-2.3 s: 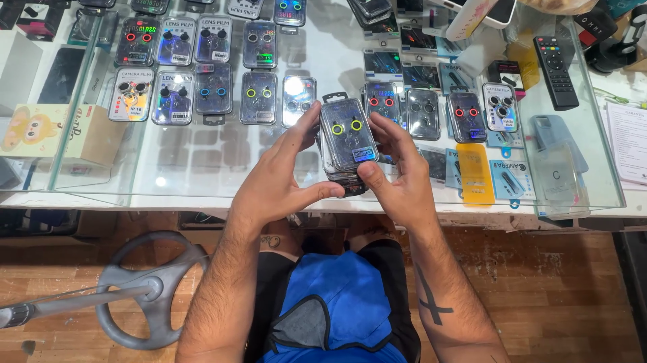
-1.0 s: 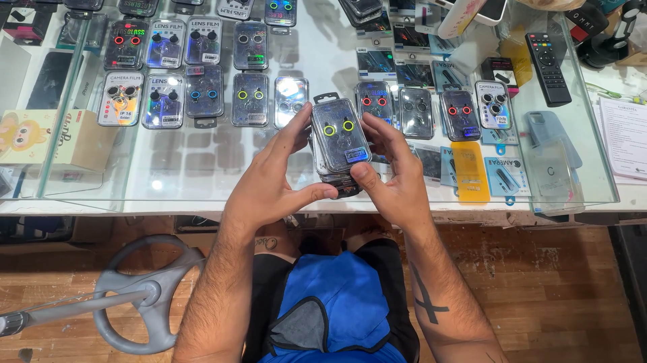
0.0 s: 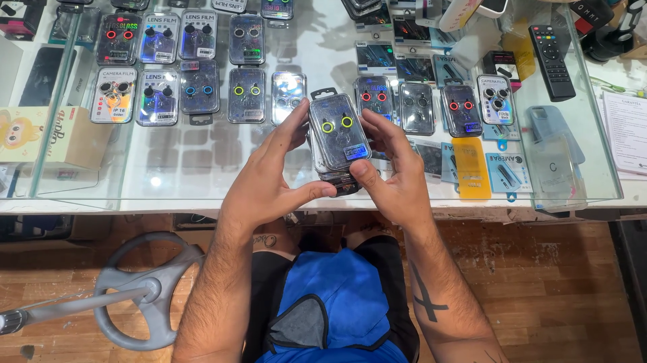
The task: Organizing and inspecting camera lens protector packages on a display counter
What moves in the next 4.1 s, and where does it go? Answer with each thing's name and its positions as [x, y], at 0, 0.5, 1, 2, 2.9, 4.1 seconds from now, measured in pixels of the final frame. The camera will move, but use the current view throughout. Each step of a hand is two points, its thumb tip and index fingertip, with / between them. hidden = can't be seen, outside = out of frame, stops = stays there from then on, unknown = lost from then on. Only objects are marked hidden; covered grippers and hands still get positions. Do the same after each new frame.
dark lens protector pack with yellow rings: [338, 129] [339, 130] [339, 130] [338, 140] [406, 143] [523, 189]
left hand: [341, 194]/[306, 100] [342, 195]/[307, 101] [336, 192]/[306, 104] [337, 195]/[305, 105] [337, 198]/[307, 110] [335, 195]/[304, 114]
right hand: [349, 162]/[367, 112] [350, 163]/[365, 113] [354, 162]/[365, 116] [376, 162]/[367, 122] [418, 163]/[423, 119] [422, 185]/[433, 147]

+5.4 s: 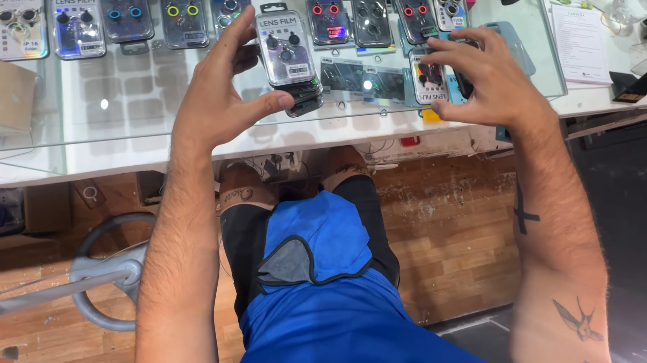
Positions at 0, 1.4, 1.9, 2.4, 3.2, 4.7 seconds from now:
white Lens Film pack: [429, 77] [448, 81] stops
silver Lens Film pack: [285, 47] [372, 41] [419, 84] stops
holographic Lens Film pack: hidden [290, 55] [290, 55] [290, 55] [287, 58] [15, 124]
left hand: [293, 98]/[250, 9] [291, 98]/[250, 15] [299, 99]/[267, 17] [298, 89]/[275, 7] [299, 90]/[265, 9] [122, 100]/[72, 47]
right hand: [439, 104]/[424, 62] [389, 90]/[377, 12] [399, 118]/[389, 69] [293, 117]/[317, 11] [322, 130]/[344, 6] [298, 123]/[323, 6]

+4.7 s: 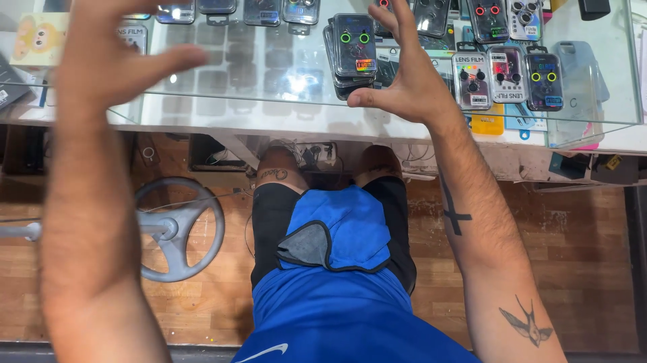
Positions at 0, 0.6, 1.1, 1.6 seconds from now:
dark lens protector pack with green rings: [355, 45] [358, 43] [218, 42] [173, 58]
left hand: [203, 57]/[175, 6] [358, 76]/[364, 5] [223, 84]/[217, 14] [167, 94]/[170, 55]
right hand: [347, 103]/outside [350, 99]/outside [355, 97]/outside [359, 90]/outside

